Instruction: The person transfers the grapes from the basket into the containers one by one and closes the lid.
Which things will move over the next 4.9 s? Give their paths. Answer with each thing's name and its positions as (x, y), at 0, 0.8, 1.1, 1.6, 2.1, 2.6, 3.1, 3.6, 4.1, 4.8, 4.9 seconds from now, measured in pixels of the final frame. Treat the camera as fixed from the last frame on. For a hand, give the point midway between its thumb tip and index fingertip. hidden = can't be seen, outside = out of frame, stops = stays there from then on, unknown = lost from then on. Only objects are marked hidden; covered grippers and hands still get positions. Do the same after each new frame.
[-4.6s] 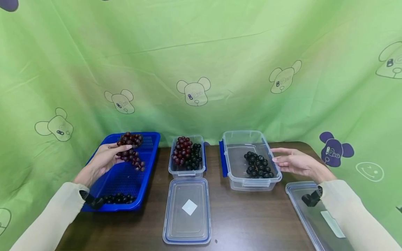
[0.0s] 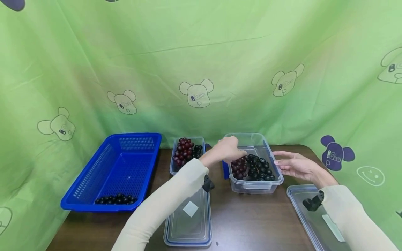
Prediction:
bunch of black grapes: (116, 199) (116, 199) (116, 199) (116, 199) (123, 198) (126, 196) (126, 196) (126, 195) (124, 187) (117, 163) (118, 157)
left hand: (251, 154) (198, 162) (168, 174) (136, 191) (136, 196) (137, 198) (137, 198) (138, 196) (137, 189) (134, 161) (135, 155)

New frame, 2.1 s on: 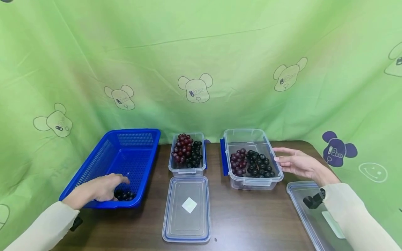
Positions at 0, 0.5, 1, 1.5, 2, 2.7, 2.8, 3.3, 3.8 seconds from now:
bunch of black grapes: (121, 195) (124, 193) (124, 193) (125, 192) (122, 184) (115, 161) (115, 155) (132, 132) (168, 113)
left hand: (135, 193) (136, 195) (136, 195) (136, 193) (136, 185) (132, 158) (133, 152) (150, 128) (183, 109)

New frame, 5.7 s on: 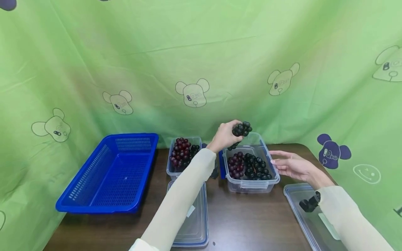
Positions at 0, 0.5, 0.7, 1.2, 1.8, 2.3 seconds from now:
bunch of black grapes: (239, 133) (247, 141) (247, 142) (247, 145) (243, 151) (243, 151)
left hand: (254, 130) (258, 139) (257, 140) (257, 144) (254, 139) (246, 130)

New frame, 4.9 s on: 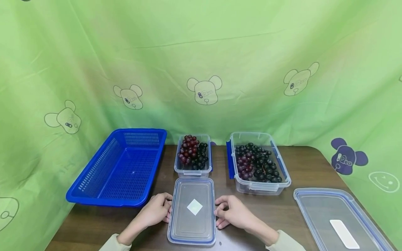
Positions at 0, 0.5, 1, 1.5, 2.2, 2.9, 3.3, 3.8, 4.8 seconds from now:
small clear lid with diamond sticker: (193, 210) (193, 210) (193, 212) (195, 214) (200, 186) (199, 150) (197, 143) (195, 143) (196, 132)
left hand: (183, 202) (185, 202) (185, 204) (185, 206) (187, 177) (189, 143) (187, 143) (184, 142) (186, 129)
right hand: (225, 210) (225, 207) (224, 206) (226, 209) (232, 179) (230, 146) (226, 139) (224, 140) (226, 130)

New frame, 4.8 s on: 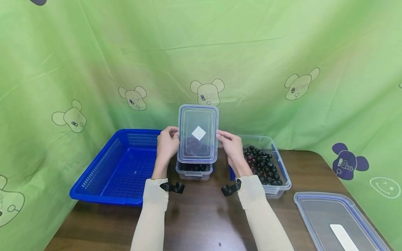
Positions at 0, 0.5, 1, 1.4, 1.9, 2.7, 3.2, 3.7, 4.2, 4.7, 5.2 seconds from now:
small clear lid with diamond sticker: (199, 133) (202, 123) (202, 131) (203, 142) (196, 147) (195, 149) (195, 152) stops
left hand: (188, 131) (189, 124) (189, 131) (195, 138) (192, 142) (192, 149) stops
right hand: (227, 132) (232, 125) (231, 130) (228, 136) (221, 145) (218, 148) (218, 149) stops

